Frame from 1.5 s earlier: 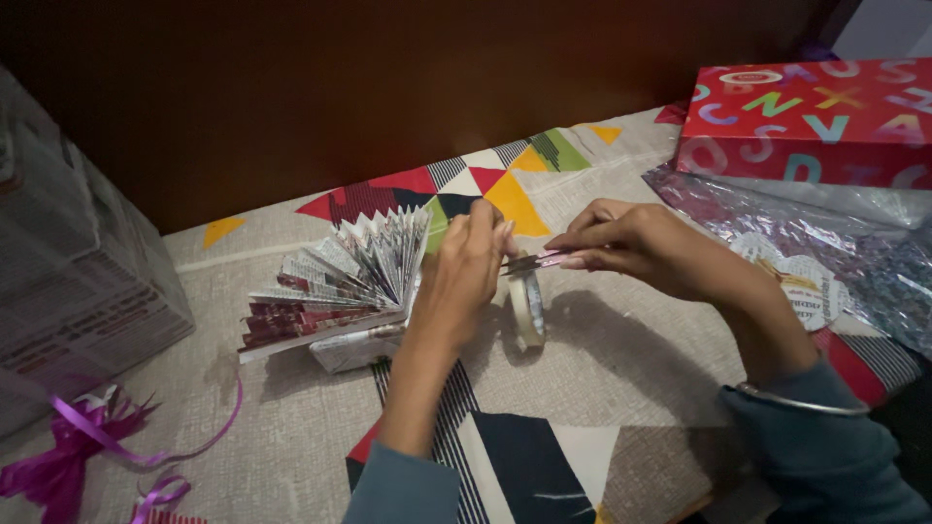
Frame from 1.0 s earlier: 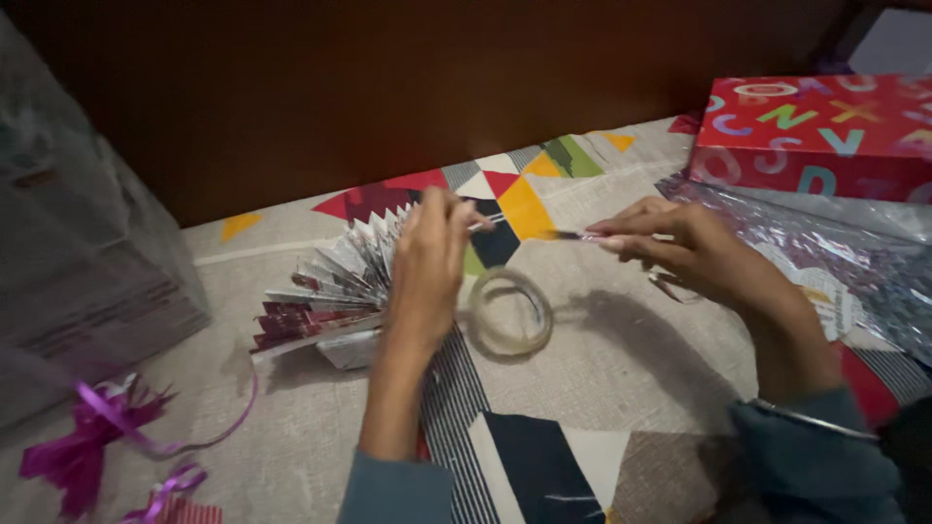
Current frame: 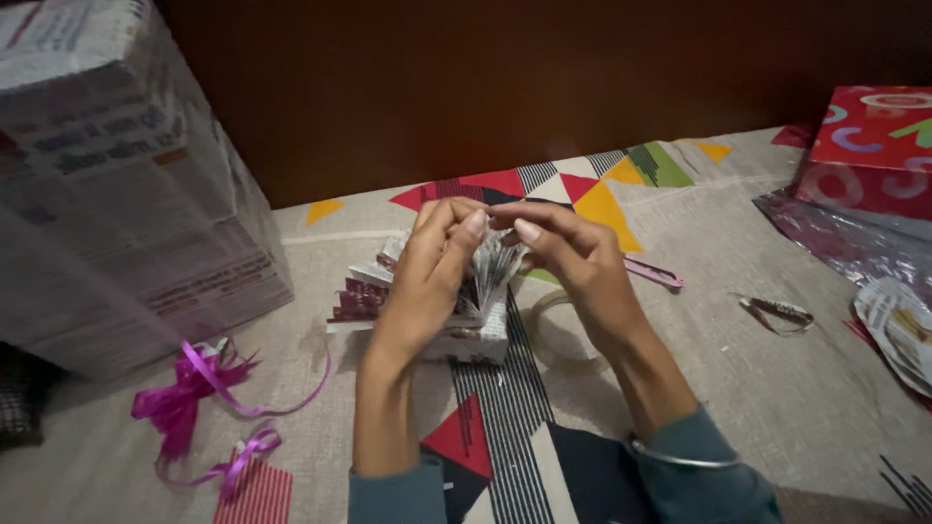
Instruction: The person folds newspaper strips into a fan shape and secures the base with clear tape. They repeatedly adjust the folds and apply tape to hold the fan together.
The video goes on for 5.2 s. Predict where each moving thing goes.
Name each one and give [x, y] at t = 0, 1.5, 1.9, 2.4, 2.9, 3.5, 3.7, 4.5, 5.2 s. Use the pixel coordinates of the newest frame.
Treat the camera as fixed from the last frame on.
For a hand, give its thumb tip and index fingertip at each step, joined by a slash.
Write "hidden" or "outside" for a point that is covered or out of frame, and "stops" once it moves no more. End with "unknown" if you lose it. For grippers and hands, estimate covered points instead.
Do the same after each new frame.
pleated newspaper fan with small wrapped box: [463, 297] [428, 293] [440, 291] stops
left hand: [475, 215]/[488, 223] [501, 263]/[472, 228] [493, 257]/[482, 235] [489, 254]/[477, 245] [482, 249]/[472, 239] [479, 246]/[464, 239] [480, 245]/[467, 239] [472, 242]/[464, 244] [473, 242]/[463, 247]
right hand: [525, 227]/[499, 213] [528, 252]/[523, 241] [519, 255]/[516, 241] [515, 254]/[513, 236] [515, 250]/[513, 233] [515, 247]/[511, 230] [509, 250]/[505, 232] [499, 245]/[501, 229] [496, 256]/[490, 240]

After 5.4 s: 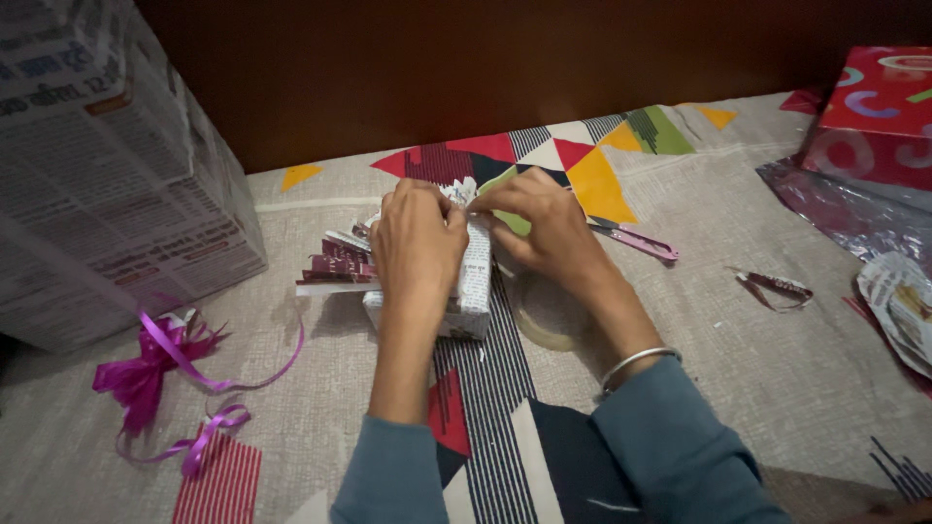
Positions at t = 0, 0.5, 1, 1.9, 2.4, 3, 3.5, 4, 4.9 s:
roll of clear tape: [555, 310] [555, 310] [555, 310] [555, 310] [555, 310] [555, 310] [555, 310] [556, 311] [539, 208]
pleated newspaper fan with small wrapped box: [412, 262] [410, 265] [409, 264] [410, 265] [402, 266] [424, 247] [432, 243] [421, 246] [389, 228]
left hand: [457, 211]/[446, 215] [455, 212]/[446, 217] [458, 213]/[445, 214] [308, 217]/[289, 210] [357, 330]/[326, 229] [381, 261]/[337, 200] [368, 253]/[343, 195] [324, 228]/[330, 170] [510, 222]/[502, 178]
right hand: [486, 226]/[477, 208] [492, 230]/[478, 216] [515, 250]/[482, 210] [459, 302]/[495, 179] [460, 341]/[479, 173] [460, 327]/[488, 166] [523, 237]/[545, 171] [575, 273]/[600, 269] [577, 204]/[604, 173]

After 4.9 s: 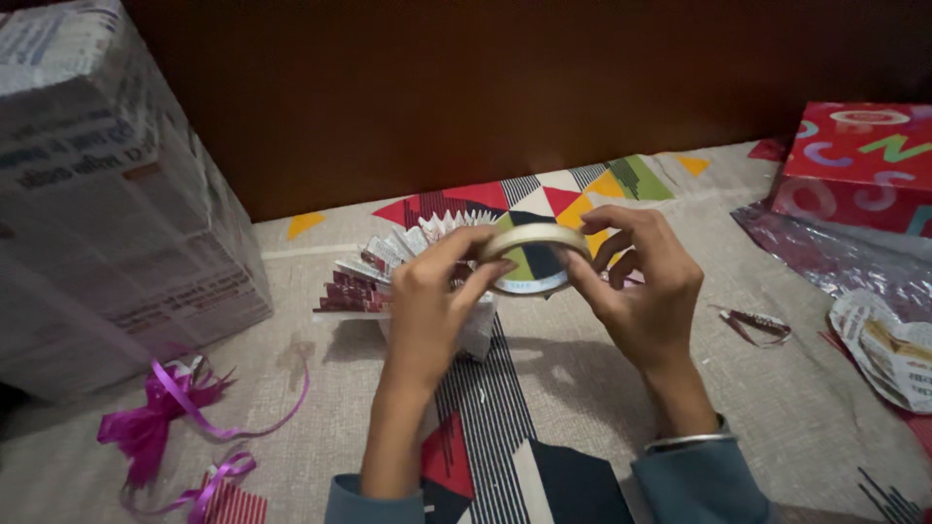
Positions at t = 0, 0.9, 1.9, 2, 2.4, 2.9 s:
roll of clear tape: [534, 258] [532, 239] [560, 235] [550, 229] [532, 243] [519, 256]
left hand: [508, 268]/[499, 229] [535, 289]/[514, 220] [501, 255]/[508, 229] [492, 259]/[500, 236] [484, 259]/[493, 226] [504, 263]/[497, 232]
right hand: [567, 251]/[591, 223] [566, 242]/[553, 279] [624, 211]/[593, 245] [620, 217]/[598, 224] [578, 255]/[570, 233] [545, 275]/[546, 236]

